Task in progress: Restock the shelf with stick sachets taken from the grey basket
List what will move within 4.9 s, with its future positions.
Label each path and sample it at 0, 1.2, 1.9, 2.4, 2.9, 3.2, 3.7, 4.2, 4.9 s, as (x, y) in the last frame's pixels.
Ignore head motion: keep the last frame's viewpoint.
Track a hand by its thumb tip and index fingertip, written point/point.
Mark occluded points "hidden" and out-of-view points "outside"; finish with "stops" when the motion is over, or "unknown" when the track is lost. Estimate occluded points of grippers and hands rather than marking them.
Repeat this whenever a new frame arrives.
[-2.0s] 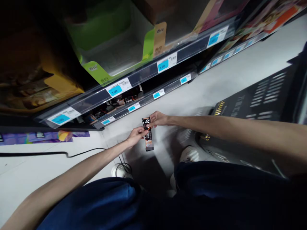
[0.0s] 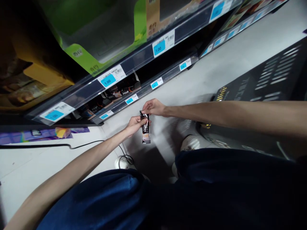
black stick sachet: (145, 127) (147, 120) (147, 118) (147, 120) (146, 120) (146, 120) (146, 120) stops
left hand: (150, 119)/(150, 121) (153, 129)/(150, 126) (153, 122)/(150, 120) (152, 124)/(149, 120) (151, 125)/(145, 119) (152, 125)/(146, 118) (151, 126)/(145, 119) (151, 122)/(150, 118) (151, 120)/(149, 114)
right hand: (140, 113)/(144, 110) (145, 121)/(147, 116) (145, 123)/(147, 118) (149, 125)/(147, 121) unknown

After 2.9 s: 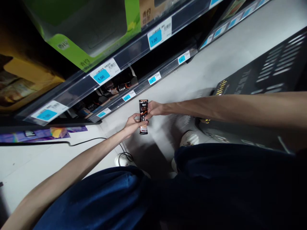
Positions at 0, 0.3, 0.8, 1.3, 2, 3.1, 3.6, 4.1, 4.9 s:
left hand: (149, 122)/(143, 116) (150, 122)/(144, 115) (150, 123)/(143, 116) (149, 119)/(148, 115) (149, 117)/(147, 110) (147, 120)/(145, 113) (144, 119)/(143, 114) (146, 122)/(141, 115) (144, 119)/(139, 114)

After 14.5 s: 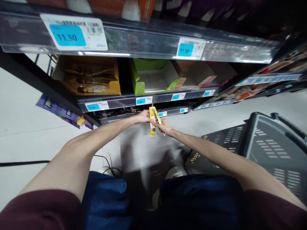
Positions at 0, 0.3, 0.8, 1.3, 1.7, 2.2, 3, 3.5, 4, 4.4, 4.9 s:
bunch of yellow stick sachets: (154, 121) (155, 118) (157, 117) (156, 117) (157, 116) (156, 116) (156, 119) (156, 119) (156, 119) (160, 117) (162, 115)
left hand: (155, 123)/(155, 116) (156, 120)/(154, 113) (156, 121)/(153, 116) (155, 119)/(153, 115) (156, 118)/(154, 114) (155, 117)/(154, 113) (157, 116)/(156, 114) (157, 116)/(156, 112) (157, 113)/(152, 110) (158, 128)/(154, 118) (154, 119)/(154, 116)
right hand: (151, 123)/(154, 124) (153, 119)/(155, 122) (158, 117)/(158, 120) (154, 118)/(157, 118) (156, 118)/(157, 116) (155, 113)/(157, 116) (153, 117)/(157, 119) (152, 121)/(155, 120) (152, 122)/(154, 120) (154, 115)/(157, 117) (158, 112)/(163, 114)

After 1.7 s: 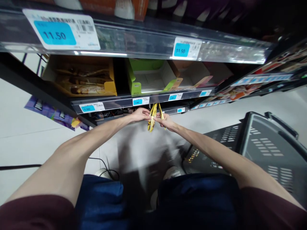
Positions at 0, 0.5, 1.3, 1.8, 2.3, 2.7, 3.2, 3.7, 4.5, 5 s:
left hand: (153, 119)/(151, 115) (152, 117)/(151, 114) (154, 116)/(154, 114) (154, 117)/(153, 113) (154, 113)/(149, 111) (156, 129)/(152, 119) (151, 120)/(151, 116) (156, 129)/(155, 122) (155, 130)/(151, 122) (153, 130)/(151, 122)
right hand: (153, 118)/(155, 117) (152, 114)/(154, 117) (151, 118)/(154, 120) (150, 122)/(152, 121) (149, 123)/(152, 120) (151, 116)/(155, 118) (156, 113)/(160, 114) (153, 117)/(157, 117) (149, 124)/(154, 122) (150, 123)/(154, 121)

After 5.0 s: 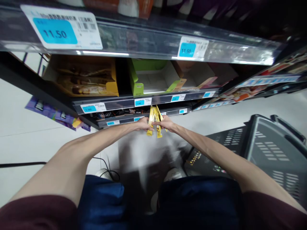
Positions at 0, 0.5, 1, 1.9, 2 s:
bunch of yellow stick sachets: (155, 121) (155, 122) (158, 127) (161, 131) (160, 131)
right hand: (151, 125)/(156, 122) (150, 124)/(156, 122) (153, 131)/(155, 130) (155, 134)/(157, 134) (155, 134)/(157, 134)

